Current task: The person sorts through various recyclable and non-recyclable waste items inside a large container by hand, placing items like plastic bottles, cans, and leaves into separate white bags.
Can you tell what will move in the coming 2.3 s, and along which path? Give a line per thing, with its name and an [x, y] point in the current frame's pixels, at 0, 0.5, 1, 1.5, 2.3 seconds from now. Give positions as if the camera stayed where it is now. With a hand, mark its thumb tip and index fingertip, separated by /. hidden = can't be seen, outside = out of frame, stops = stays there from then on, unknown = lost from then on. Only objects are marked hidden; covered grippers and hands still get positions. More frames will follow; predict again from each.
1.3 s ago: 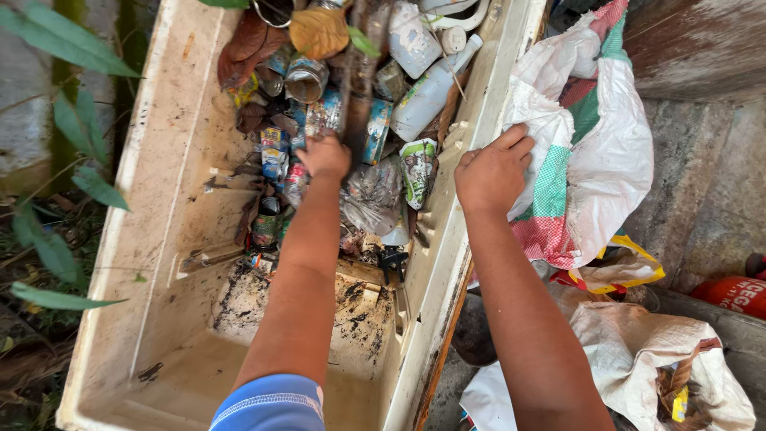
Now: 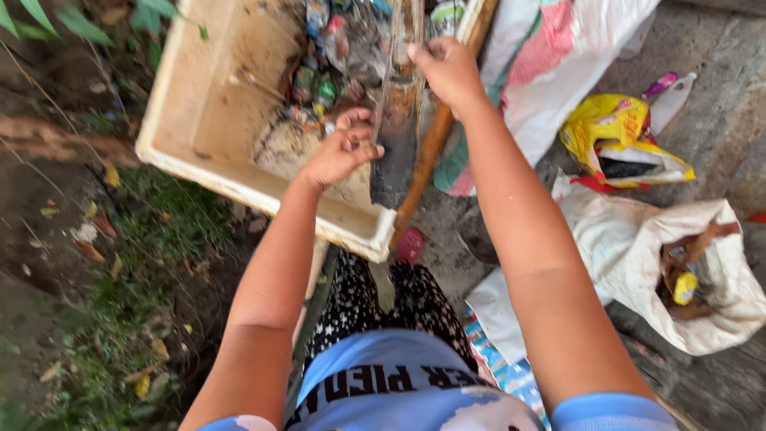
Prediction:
long dirty brown flat strip: [400, 102] [404, 143] [406, 200] [464, 273] hidden
left hand: [378, 150]/[368, 111] [364, 180]/[363, 160] [404, 191]/[393, 146] [454, 227]/[445, 196] [475, 218]/[457, 186]
right hand: [411, 42]/[422, 48] [443, 100]/[455, 95] [458, 190]/[461, 184] [483, 274]/[487, 270] [499, 259]/[499, 248]

